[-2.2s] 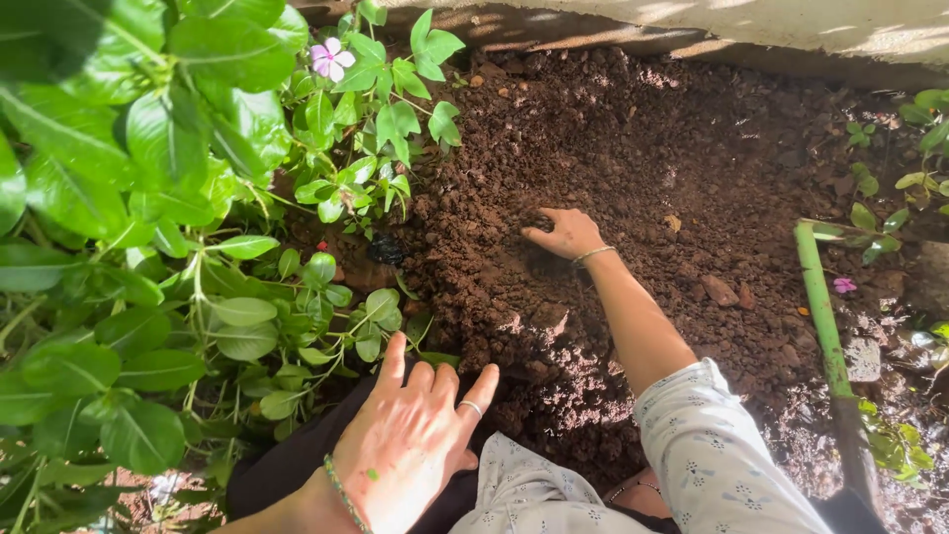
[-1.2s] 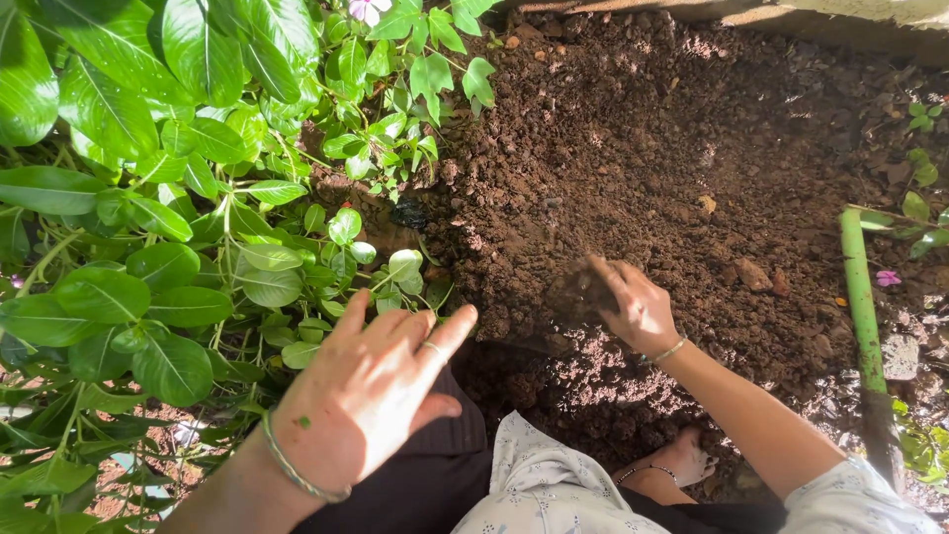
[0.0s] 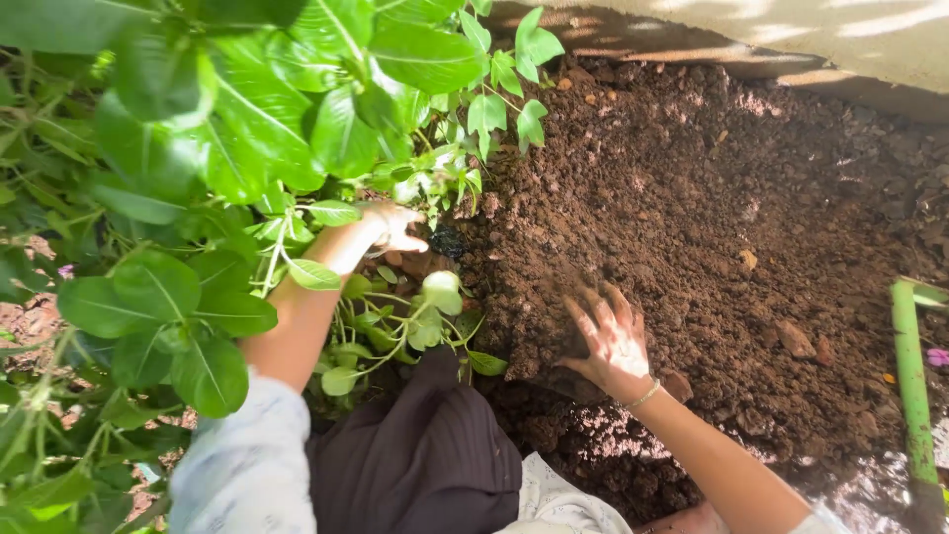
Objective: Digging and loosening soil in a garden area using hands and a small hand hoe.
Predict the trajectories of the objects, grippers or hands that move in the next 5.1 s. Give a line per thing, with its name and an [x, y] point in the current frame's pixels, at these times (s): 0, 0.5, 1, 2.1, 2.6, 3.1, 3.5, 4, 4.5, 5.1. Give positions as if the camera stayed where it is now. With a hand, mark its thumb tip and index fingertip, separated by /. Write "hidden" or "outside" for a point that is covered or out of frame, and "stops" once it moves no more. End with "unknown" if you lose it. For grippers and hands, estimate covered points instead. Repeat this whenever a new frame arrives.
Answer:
left hand: [424, 251]/[420, 217] [275, 52]/[257, 23] [259, 117]/[250, 98] [398, 266]/[395, 269] [466, 146]/[461, 162] outside/[445, 10] outside [514, 274]/[524, 199] [470, 268]/[466, 221] [484, 254]/[481, 216]
right hand: [559, 369]/[567, 296] [561, 372]/[569, 309] [558, 371]/[565, 312] [556, 370]/[563, 312] [557, 371]/[562, 307] [559, 370]/[567, 308] [559, 371]/[565, 308] [580, 318]/[576, 254] [563, 310]/[556, 259] [510, 225]/[545, 160]

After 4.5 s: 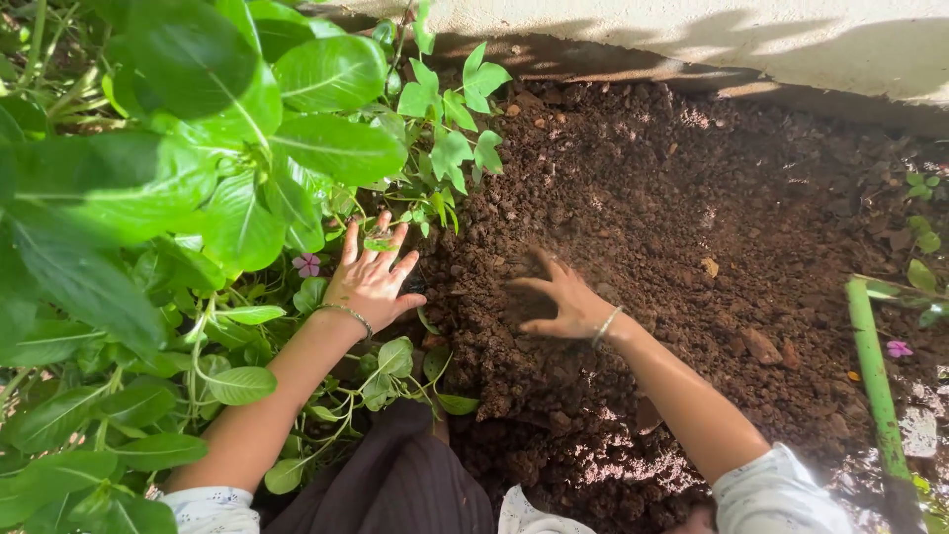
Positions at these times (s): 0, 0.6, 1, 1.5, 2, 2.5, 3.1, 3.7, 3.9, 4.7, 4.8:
small green hand hoe: [878, 389] [878, 389] [878, 389] [878, 389] [878, 389] [878, 389] [902, 412] [948, 345] [772, 350] [707, 317] [725, 333]
left hand: [423, 300]/[414, 251] [436, 284]/[431, 244] [406, 242]/[394, 193] [410, 247]/[395, 201] [444, 265]/[437, 210] [464, 356]/[475, 286] outside/[609, 515] [558, 521]/[598, 427] [544, 530]/[581, 423] outside/[600, 439] outside/[595, 443]
right hand: [521, 332]/[511, 280] [462, 250]/[491, 181] [468, 275]/[499, 194] [448, 226]/[445, 181] [490, 273]/[513, 233] [604, 349]/[596, 326] [856, 510]/[902, 479] [854, 455]/[875, 415] [766, 445]/[782, 417] [688, 401]/[706, 361] [712, 406]/[718, 370]

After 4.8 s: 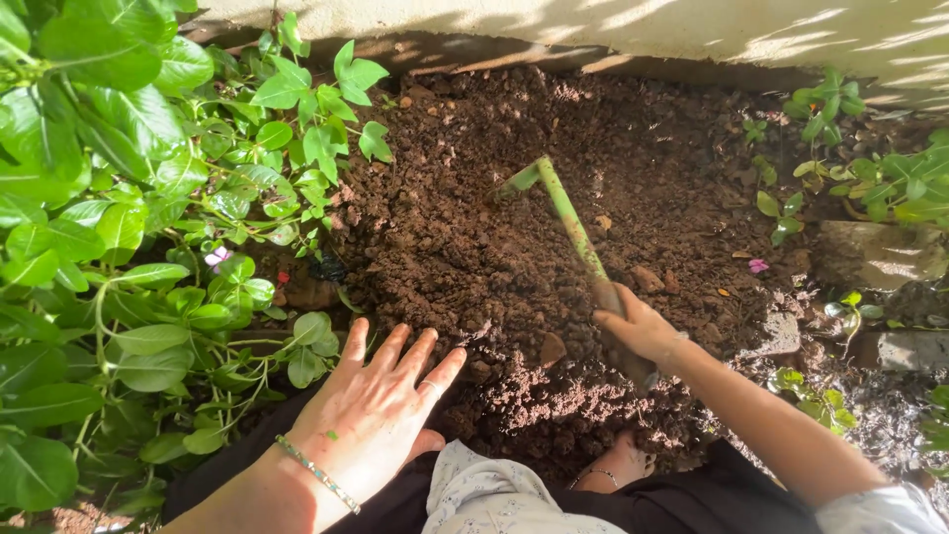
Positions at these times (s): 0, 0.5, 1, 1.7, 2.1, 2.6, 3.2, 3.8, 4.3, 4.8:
small green hand hoe: [583, 245] [710, 81] [604, 222] [564, 265] [747, 120] [540, 255] [784, 131] [581, 290] [640, 154] [585, 297]
left hand: [442, 441]/[462, 341] [447, 431]/[470, 342] [496, 196]/[482, 150] [384, 206]/[366, 177] [383, 189]/[368, 163] [375, 184]/[358, 161] [395, 178]/[377, 152] [385, 177]/[369, 156] [388, 176]/[366, 151] [371, 169]/[351, 153]
right hand: [597, 318]/[604, 290] [648, 173]/[720, 116] [593, 317]/[618, 264] [540, 336]/[565, 305] [641, 211]/[741, 170] [518, 345]/[554, 294] [658, 243]/[768, 197] [561, 392]/[573, 354] [560, 292]/[590, 270] [579, 395]/[574, 392]

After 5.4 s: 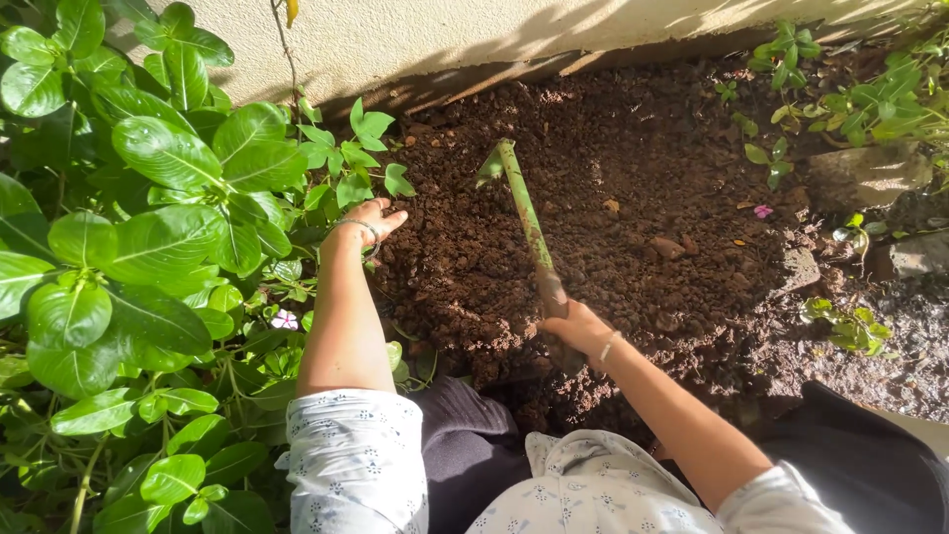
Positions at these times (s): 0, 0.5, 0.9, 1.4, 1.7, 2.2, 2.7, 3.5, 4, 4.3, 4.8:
small green hand hoe: [532, 230] [739, 49] [611, 201] [572, 179] [621, 158] [548, 204] [737, 66] [729, 63] [623, 216] [768, 58] [627, 214]
left hand: [408, 212]/[386, 200] [404, 221]/[382, 204] [394, 220]/[371, 209] [395, 217]/[375, 209] [396, 219]/[372, 206] [427, 203]/[404, 187] [534, 261]/[513, 238] [553, 278]/[530, 250] stops
right hand: [540, 326]/[545, 322] [648, 180]/[672, 156] [629, 245]/[621, 251] [540, 259]/[552, 255] [611, 220]/[608, 222] [537, 271]/[537, 268] [666, 184]/[690, 163] [692, 152]/[683, 159] [636, 245]/[615, 261] [731, 142]/[713, 151] [633, 248]/[625, 273]

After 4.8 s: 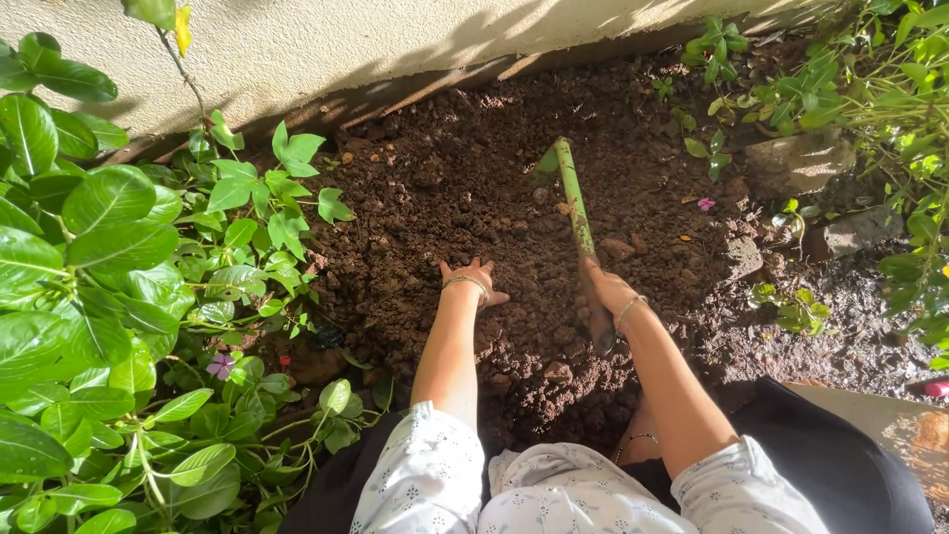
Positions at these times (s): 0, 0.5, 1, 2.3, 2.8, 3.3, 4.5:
small green hand hoe: [580, 225] [720, 78] [630, 206] [642, 101] [643, 133] [553, 210] [679, 76]
right hand: [588, 261]/[582, 286] [664, 177]/[658, 184] [644, 228]/[611, 246] [617, 208]/[619, 206] [669, 203]/[618, 226] [560, 242]/[543, 273] [677, 151]/[624, 181]

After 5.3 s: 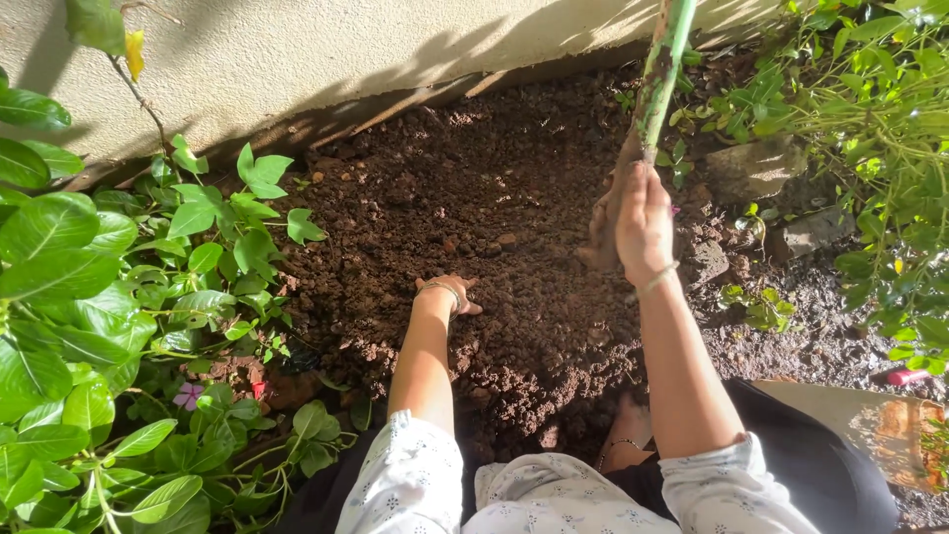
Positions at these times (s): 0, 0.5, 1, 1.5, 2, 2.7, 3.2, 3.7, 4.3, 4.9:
small green hand hoe: [658, 82] [581, 215] [551, 275] [726, 126] [577, 252] [580, 281] [737, 119] [622, 258] [586, 234] [552, 244]
left hand: [483, 307]/[474, 279] [483, 305]/[477, 273] [486, 304]/[476, 271] [489, 306]/[484, 275] [487, 304]/[481, 272] [489, 304]/[480, 275] [489, 302]/[481, 271] [485, 312]/[479, 280] [489, 312]/[476, 275] [527, 253]/[503, 251]
right hand: [636, 167]/[614, 177] [632, 257]/[597, 292] [565, 341]/[573, 350] [706, 203]/[656, 219] [611, 279]/[585, 305] [587, 316]/[563, 348] [695, 189]/[672, 196] [644, 271]/[625, 294] [596, 278]/[614, 286] [561, 278]/[582, 272]

